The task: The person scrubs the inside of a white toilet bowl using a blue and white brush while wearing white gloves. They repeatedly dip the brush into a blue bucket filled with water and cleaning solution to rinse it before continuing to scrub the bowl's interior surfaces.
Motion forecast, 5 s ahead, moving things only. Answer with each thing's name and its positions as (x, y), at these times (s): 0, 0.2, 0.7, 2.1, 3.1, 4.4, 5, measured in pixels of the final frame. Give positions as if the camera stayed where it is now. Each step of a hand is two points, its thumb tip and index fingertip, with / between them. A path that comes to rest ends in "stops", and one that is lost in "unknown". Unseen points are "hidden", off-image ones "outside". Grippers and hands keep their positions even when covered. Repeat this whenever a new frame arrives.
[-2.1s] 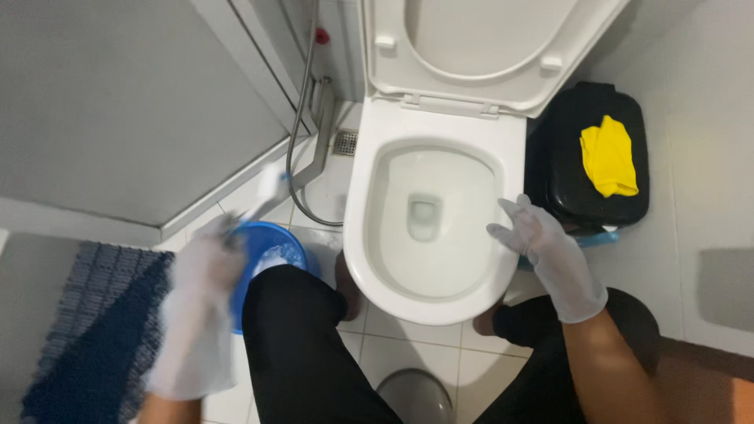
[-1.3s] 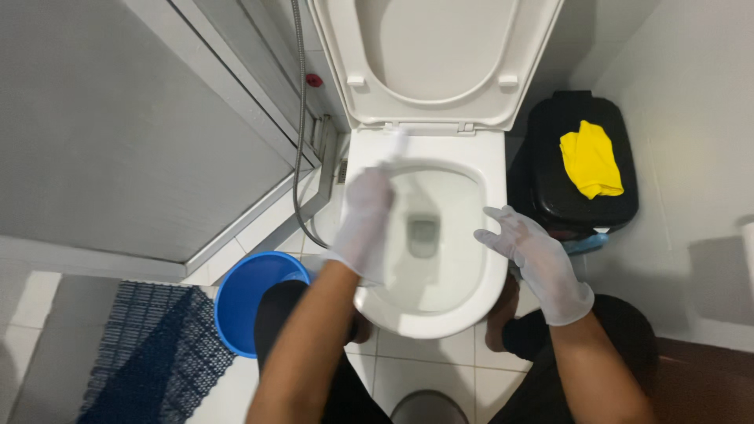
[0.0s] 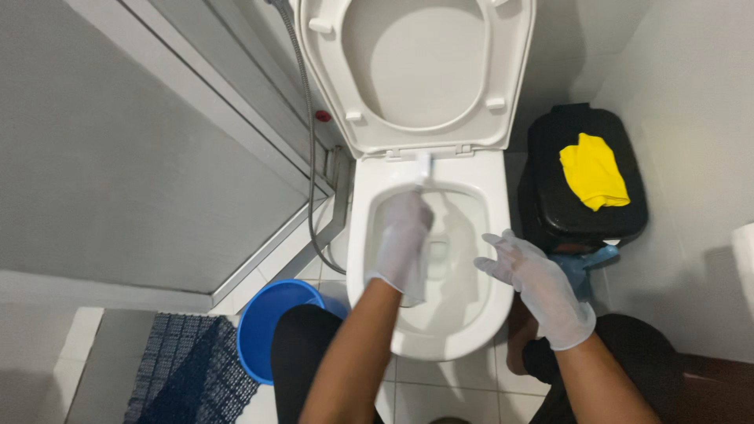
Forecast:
blue and white scrub brush: (419, 187) (453, 189) (479, 201) (502, 185) (470, 191) (509, 176) (493, 188)
left hand: (419, 210)/(417, 211) (454, 201)/(453, 201) (474, 199)/(480, 189) (338, 199)/(341, 183) (331, 196)/(336, 181) stops
right hand: (498, 274)/(480, 240) (499, 282)/(489, 242) (470, 234)/(478, 191) (498, 202)/(521, 216) (474, 225)/(487, 221) (515, 179)/(524, 187) (488, 194)/(500, 193)

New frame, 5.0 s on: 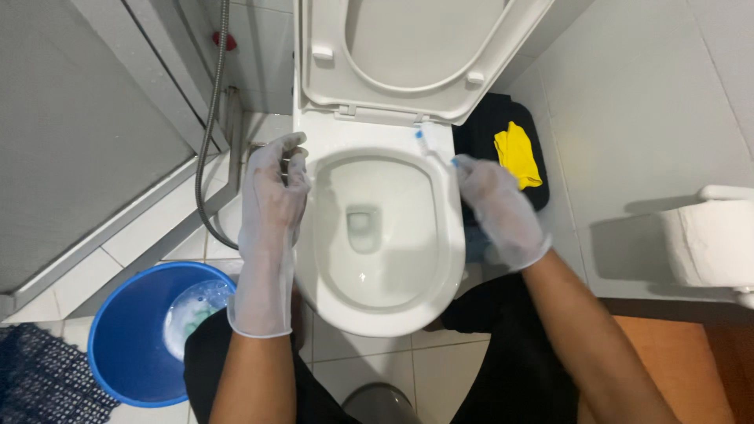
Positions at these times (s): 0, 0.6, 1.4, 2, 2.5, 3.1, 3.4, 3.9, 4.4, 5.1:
blue and white scrub brush: (452, 163) (462, 177) (463, 162) (361, 170) (346, 182) (350, 220) (361, 138) (366, 219) (409, 155) (404, 161)
left hand: (293, 156)/(297, 137) (290, 155)/(294, 137) (290, 158)/(296, 138) (266, 149)/(258, 125) (230, 149)/(221, 122) (226, 149)/(222, 120) (225, 148)/(224, 123) (233, 150)/(233, 129) (244, 169)/(243, 150) (249, 154)/(252, 131)
right hand: (451, 169)/(455, 168) (466, 187)/(472, 188) (466, 175)/(472, 191) (365, 184)/(375, 180) (362, 187)/(353, 179) (372, 225)/(358, 213) (374, 150)/(374, 148) (382, 229)/(380, 227) (422, 160)/(419, 162) (402, 171)/(401, 177)

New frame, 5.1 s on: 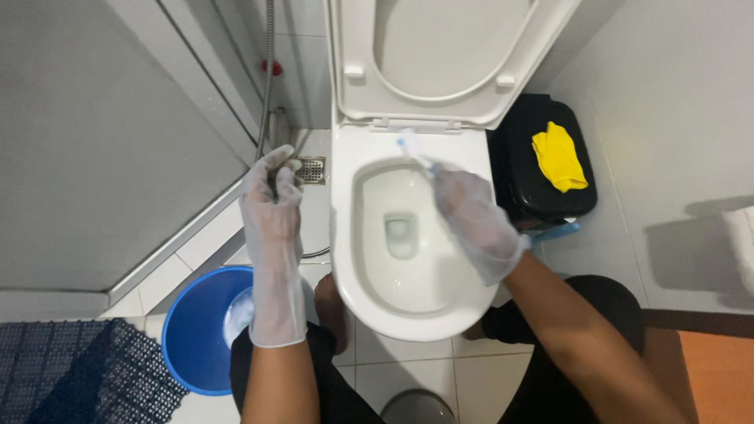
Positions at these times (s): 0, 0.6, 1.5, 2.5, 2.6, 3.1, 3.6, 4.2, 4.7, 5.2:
blue and white scrub brush: (434, 168) (374, 149) (384, 149) (492, 167) (511, 176) (391, 194) (212, 243) (223, 309) (229, 343) (309, 189)
left hand: (285, 170)/(287, 149) (263, 169)/(267, 147) (264, 173)/(264, 150) (268, 170)/(270, 151) (270, 170)/(270, 152) (392, 201)/(385, 192) (223, 257)/(232, 239) (247, 313)/(256, 313) (217, 364)/(231, 344) (299, 220)/(296, 212)
right hand: (431, 178)/(432, 184) (380, 153)/(389, 160) (382, 155)/(398, 165) (496, 185)/(503, 190) (512, 185)/(519, 191) (390, 193)/(394, 189) (388, 256)/(372, 207) (496, 221)/(492, 207) (498, 215)/(496, 196) (503, 218)/(504, 203)

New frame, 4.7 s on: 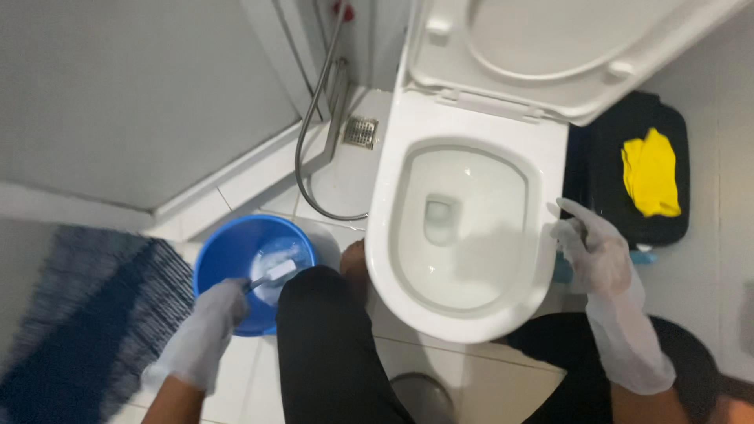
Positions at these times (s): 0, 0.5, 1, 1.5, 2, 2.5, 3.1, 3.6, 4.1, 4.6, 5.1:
blue and white scrub brush: (251, 285) (359, 150) (484, 141) (515, 134) (549, 235) (523, 145) (536, 138) (516, 279) (537, 204) (524, 256) (544, 139)
left hand: (237, 302)/(253, 286) (341, 182)/(340, 173) (472, 162)/(469, 149) (505, 148)/(503, 138) (537, 245)/(527, 233) (515, 157)/(500, 158) (528, 143)/(518, 148) (510, 254)/(484, 254) (539, 207)/(507, 214) (519, 261)/(483, 266) (502, 174)/(526, 147)
right hand: (563, 223)/(565, 201) (566, 227)/(571, 210) (581, 232)/(586, 214) (589, 233)/(592, 216) (608, 236)/(612, 218) (616, 239)/(617, 221) (601, 235)/(604, 219) (612, 235)/(611, 216) (619, 241)/(618, 221) (621, 240)/(618, 219) (627, 241)/(617, 216)

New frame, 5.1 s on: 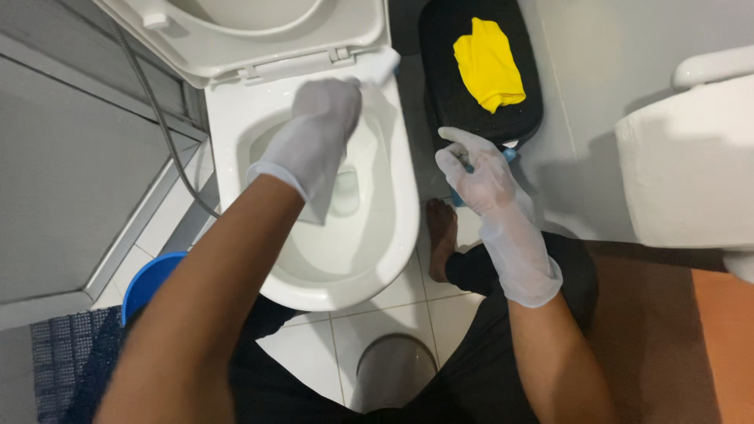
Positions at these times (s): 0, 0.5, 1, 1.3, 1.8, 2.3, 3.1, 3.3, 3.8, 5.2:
blue and white scrub brush: (356, 82) (368, 102) (356, 160) (352, 267) (371, 213) (329, 291) (350, 144) (330, 129) (204, 144) (356, 98)
left hand: (331, 134)/(348, 96) (352, 110)/(354, 115) (352, 164)/(339, 178) (338, 283)/(324, 283) (362, 229)/(352, 224) (294, 307)/(298, 302) (337, 165)/(339, 147) (318, 147)/(318, 141) (199, 163)/(205, 176) (348, 138)/(353, 130)

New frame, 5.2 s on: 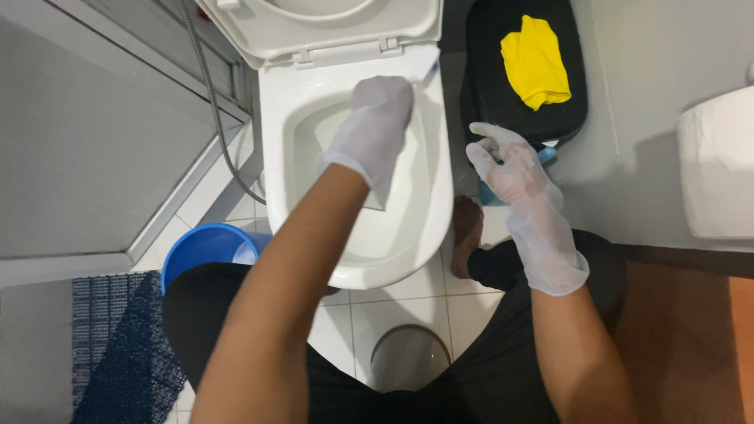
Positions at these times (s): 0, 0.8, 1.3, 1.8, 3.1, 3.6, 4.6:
blue and white scrub brush: (403, 82) (395, 268) (165, 209) (223, 274) (275, 141) (347, 153) (333, 71)
left hand: (390, 121)/(396, 113) (378, 279)/(370, 281) (144, 314)/(144, 311) (223, 280)/(230, 280) (276, 177)/(272, 160) (332, 196)/(335, 150) (221, 153)/(211, 122)
right hand: (475, 146)/(475, 126) (476, 145)/(479, 128) (464, 164)/(462, 147) (466, 192)/(471, 187) (322, 201)/(328, 183) (367, 175)/(375, 148) (339, 80)/(338, 65)

